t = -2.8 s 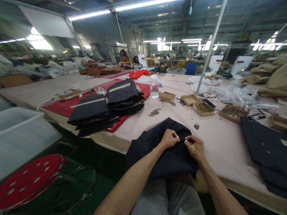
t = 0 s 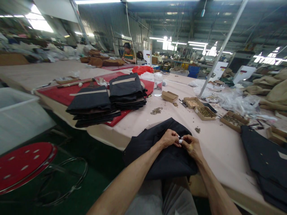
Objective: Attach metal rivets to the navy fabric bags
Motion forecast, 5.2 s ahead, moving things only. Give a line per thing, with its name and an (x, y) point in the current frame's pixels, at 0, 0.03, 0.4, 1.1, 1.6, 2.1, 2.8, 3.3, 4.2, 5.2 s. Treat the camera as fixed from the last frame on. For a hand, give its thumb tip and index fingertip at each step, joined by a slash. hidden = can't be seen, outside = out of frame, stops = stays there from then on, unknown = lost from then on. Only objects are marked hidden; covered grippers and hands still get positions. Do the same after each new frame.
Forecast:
left hand: (180, 141)/(180, 140) (180, 141)/(180, 140) (177, 137)/(177, 138) (176, 135)/(175, 137) (176, 138)/(175, 140) (175, 142)/(172, 140) (175, 142)/(174, 142) (176, 143)/(174, 141) (176, 144)/(172, 140) (176, 146)/(171, 140)

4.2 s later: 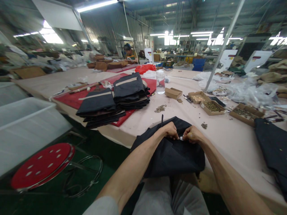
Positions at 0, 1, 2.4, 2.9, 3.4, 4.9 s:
right hand: (183, 139)/(184, 138) (183, 140)/(181, 139) (202, 127)/(202, 127) (205, 127)/(205, 127) unknown

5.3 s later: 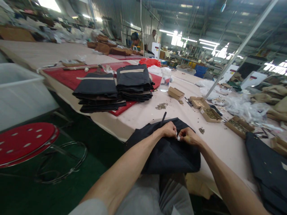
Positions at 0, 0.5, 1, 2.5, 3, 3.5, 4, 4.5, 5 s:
navy fabric bag: (165, 148) (166, 148) (164, 148) (167, 158) (192, 148) (179, 151) (174, 149) (173, 153) (167, 136)
left hand: (176, 138)/(176, 136) (177, 134)/(176, 132) (177, 132)/(175, 131) (175, 118)/(169, 118) (208, 138)/(205, 126) (181, 140)/(182, 122) (175, 129)/(172, 126) (179, 145)/(176, 139) (161, 107)/(159, 103)
right hand: (182, 140)/(180, 139) (179, 139)/(180, 137) (175, 136)/(179, 134) (194, 170)/(192, 162) (220, 143)/(215, 148) (198, 134)/(191, 122) (202, 144)/(198, 138) (188, 149)/(187, 147) (181, 155)/(179, 147)

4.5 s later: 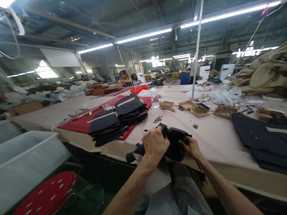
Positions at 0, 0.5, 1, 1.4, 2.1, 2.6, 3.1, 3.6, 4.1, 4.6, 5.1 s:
navy fabric bag: (168, 146) (162, 137) (163, 143) (164, 145) (163, 140) (163, 144) stops
left hand: (164, 136)/(162, 134) (148, 119)/(147, 117) (161, 131)/(166, 127) (164, 134)/(166, 130) (170, 134)/(172, 132) (167, 137)/(171, 138) (165, 138)/(170, 140) (168, 142)/(171, 140) (173, 144)/(171, 141) (176, 143)/(171, 141) (177, 144)/(171, 137)
right hand: (182, 142)/(182, 141) (180, 149)/(177, 144) (181, 150)/(178, 135) (180, 150)/(178, 135) (179, 149)/(178, 136) (180, 149)/(179, 141) (189, 150)/(185, 144) (179, 145)/(177, 142) (180, 145)/(180, 145) stops

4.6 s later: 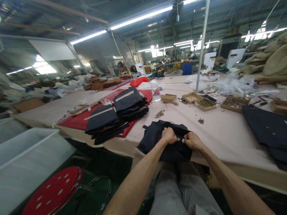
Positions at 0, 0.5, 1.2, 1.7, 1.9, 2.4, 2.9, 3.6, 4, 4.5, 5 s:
left hand: (180, 140)/(175, 138) (181, 142)/(175, 134) (178, 139)/(173, 133) (177, 138)/(171, 133) (176, 137)/(171, 132) (175, 138)/(170, 133) (177, 141)/(173, 136) stops
right hand: (186, 142)/(187, 144) (185, 141)/(186, 141) (202, 125)/(202, 124) (202, 120)/(203, 119) (202, 120)/(203, 118) (204, 123)/(202, 122) (189, 137)/(188, 136) (182, 141)/(181, 141) stops

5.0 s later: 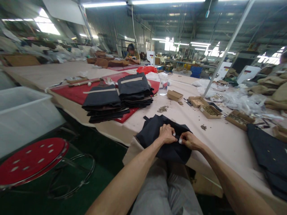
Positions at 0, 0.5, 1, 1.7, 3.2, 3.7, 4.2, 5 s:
navy fabric bag: (163, 140) (164, 140) (164, 139) (165, 138) hidden hidden (172, 147) (169, 143)
right hand: (183, 142)/(181, 142) (181, 142)/(182, 140) (180, 141)/(183, 137) (194, 143)/(196, 136) unknown

